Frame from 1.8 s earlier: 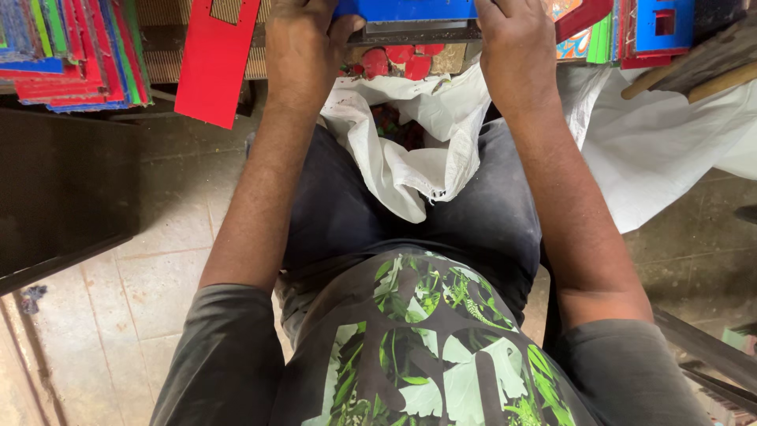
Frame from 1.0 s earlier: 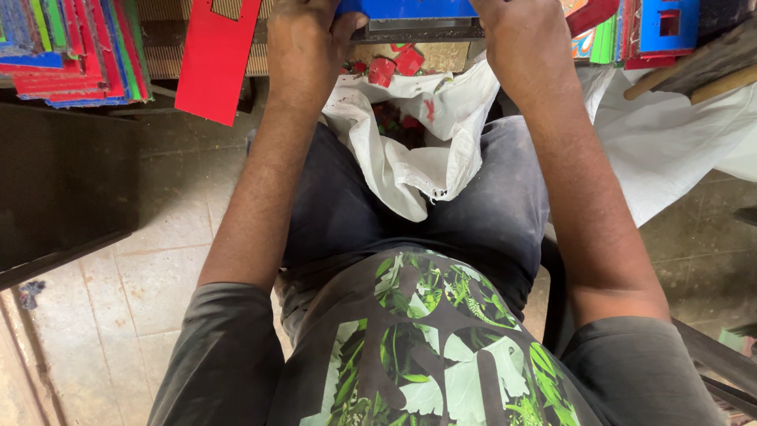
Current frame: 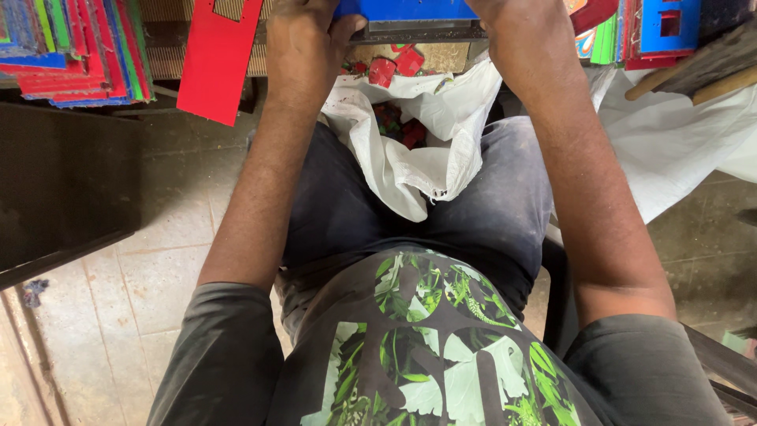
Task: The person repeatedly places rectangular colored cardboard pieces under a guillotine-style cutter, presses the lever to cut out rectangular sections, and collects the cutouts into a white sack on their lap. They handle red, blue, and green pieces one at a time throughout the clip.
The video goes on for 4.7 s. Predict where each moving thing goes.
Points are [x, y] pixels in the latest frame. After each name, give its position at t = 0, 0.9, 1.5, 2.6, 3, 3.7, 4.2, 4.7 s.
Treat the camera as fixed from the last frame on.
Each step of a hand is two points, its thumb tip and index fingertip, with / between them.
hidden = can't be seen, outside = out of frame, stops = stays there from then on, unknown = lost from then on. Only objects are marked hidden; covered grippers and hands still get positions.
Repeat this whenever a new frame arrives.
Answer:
blue cardboard panel with windows: [408, 9] [642, 76] outside [676, 23] stops
red cardboard panel with windows: [220, 54] [220, 54] [237, 46] [437, 45] [428, 24] [410, 1] stops
left hand: [361, 23]/[338, 0] [373, 191]/[356, 184] [255, 91]/[192, 54] [368, 89]/[369, 37] [366, 75]/[349, 30] [365, 20]/outside [369, 13]/outside [366, 17]/outside

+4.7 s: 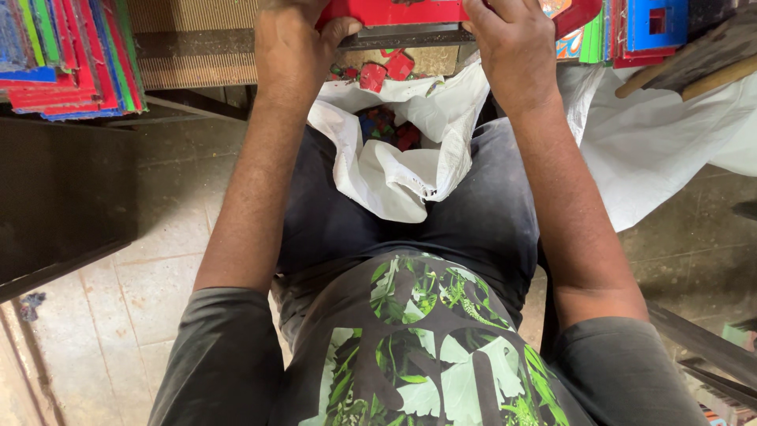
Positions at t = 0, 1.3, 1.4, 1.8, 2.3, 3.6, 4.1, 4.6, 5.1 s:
red cardboard panel with windows: [396, 11] [399, 19] [391, 24] [445, 107] [667, 61] hidden hidden hidden hidden
bunch of colored cardboard panels: hidden hidden hidden hidden hidden [88, 57] [122, 40] [131, 42] [128, 52]
left hand: [357, 25]/outside [365, 34]/[334, 16] [362, 38]/[331, 19] [380, 148]/[353, 108] [443, 182]/[438, 141] outside [48, 47]/[54, 85] [35, 60]/[43, 67] [40, 77]/[63, 76]
right hand: [472, 26]/[471, 4] [483, 35]/[476, 19] [478, 36]/[470, 23] [498, 151]/[495, 135] [630, 145]/[646, 133] outside/[121, 21] outside outside outside

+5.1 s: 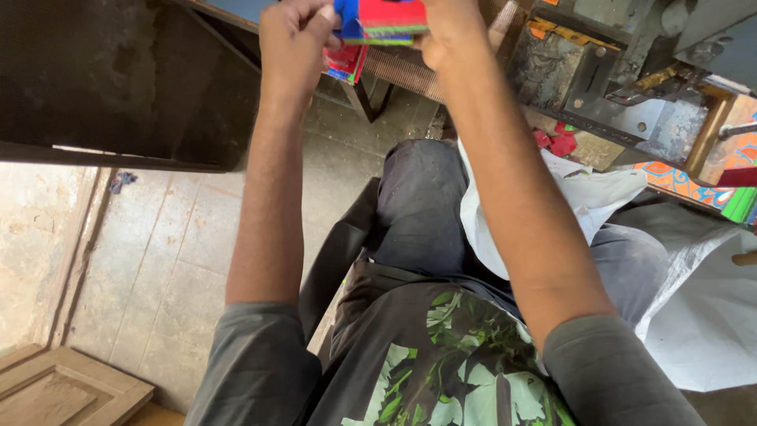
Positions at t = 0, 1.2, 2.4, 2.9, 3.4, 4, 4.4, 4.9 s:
bunch of colored cardboard panels: [381, 21] [404, 102] [436, 60] [426, 48] stops
red cardboard panel with windows: hidden [398, 92] [428, 52] [485, 147] [567, 140] [584, 123] [586, 119] [587, 116]
left hand: [328, 11]/[337, 17] [338, 113]/[338, 111] [422, 78]/[400, 18] [419, 182]/[410, 149] [503, 152]/[532, 102] [501, 126]/[503, 89] stops
right hand: outside [481, 120]/[482, 111] [552, 224]/[546, 195] [545, 225]/[566, 189] [599, 189]/[597, 166] [621, 174]/[623, 153] [639, 178]/[648, 165] [628, 179]/[643, 161]

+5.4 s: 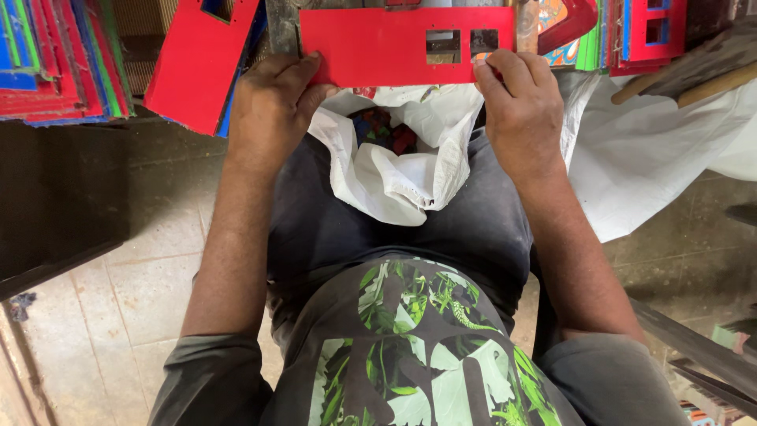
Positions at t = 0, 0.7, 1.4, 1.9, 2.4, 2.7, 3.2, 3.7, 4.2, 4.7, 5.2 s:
red cardboard panel with windows: [407, 47] [398, 10] [398, 10] [384, 12] outside [392, 5] [387, 10] [483, 186] [648, 57] [661, 18] [669, 26]
red cardboard panel with windows: [202, 58] [202, 58] [202, 58] [202, 58] [202, 58] [202, 58] [202, 58] [202, 58] [219, 13] [208, 49] [334, 112]
left hand: [335, 87]/[314, 53] [329, 36]/outside [330, 30]/outside [325, 37]/outside [327, 39]/outside [328, 40]/outside [326, 39]/outside [287, 144]/[241, 96] [223, 94]/[185, 73] [205, 125]/[156, 92] [281, 178]/[252, 117]
right hand: [485, 80]/[480, 62] [497, 36]/[488, 15] [492, 36]/[482, 12] [472, 30]/[476, 15] [468, 33]/[469, 3] [469, 38]/[473, 10] [472, 40]/[476, 17] [537, 255]/[544, 230] [619, 97]/[653, 82] [637, 44]/[668, 26] [429, 155]/[430, 119]

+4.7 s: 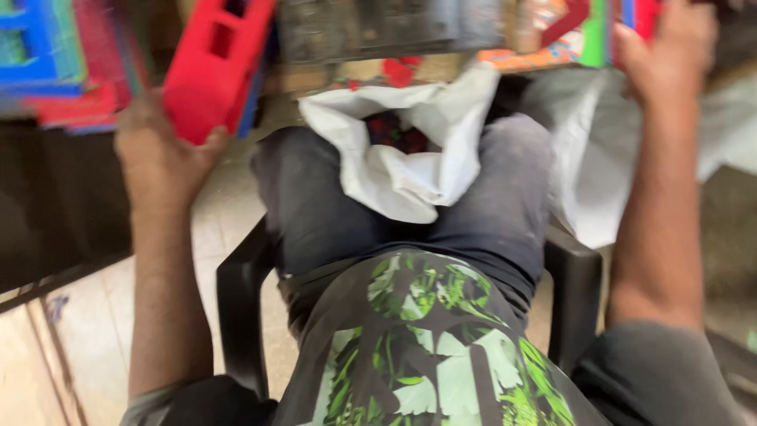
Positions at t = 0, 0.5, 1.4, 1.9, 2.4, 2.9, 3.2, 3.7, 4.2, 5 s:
red cardboard panel with windows: [213, 65] [327, 117] [407, 42] [386, 12] [402, 10] [416, 14] [409, 15] [392, 20] [389, 20] [483, 128]
red cardboard panel with windows: hidden [213, 60] [213, 60] [213, 60] [213, 60] [213, 60] [213, 60] [213, 60] [213, 60] [238, 31]
left hand: [211, 137]/[165, 106] [280, 183]/[251, 126] [355, 91]/[332, 54] [344, 46]/[334, 23] [345, 35]/[353, 7] [346, 30]/[348, 9] [341, 37]/[340, 8] [340, 41]/[331, 9] [338, 40]/[325, 7] [280, 94]/[229, 42]
right hand: [627, 44]/[658, 25] [421, 156]/[419, 121] [453, 84]/[456, 51] [475, 33]/[471, 18] [475, 36]/[478, 16] [443, 129]/[442, 114] [454, 110]/[460, 93] [477, 38]/[472, 18] [492, 19]/[485, 15] [548, 195]/[553, 175]

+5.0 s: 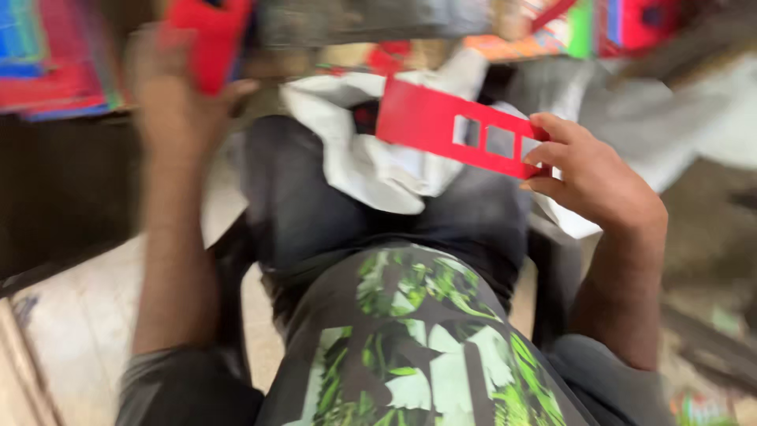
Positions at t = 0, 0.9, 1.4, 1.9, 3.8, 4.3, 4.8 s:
red cardboard panel with windows: [464, 130] [607, 25] [620, 24] stops
red cardboard panel with windows: [207, 38] [167, 90] [322, 106] [385, 67] [368, 20] [352, 35] [379, 18]
left hand: [255, 103]/[197, 51] [197, 184]/[127, 150] [277, 181]/[252, 109] [336, 124]/[329, 53] [297, 48]/[287, 8] [286, 58]/[274, 15] [301, 53]/[290, 16]
right hand: [530, 192]/[534, 172] [595, 33]/[611, 29] [569, 61]/[583, 39] [413, 97]/[412, 69] [553, 51]/[560, 44] outside/[593, 0] unknown

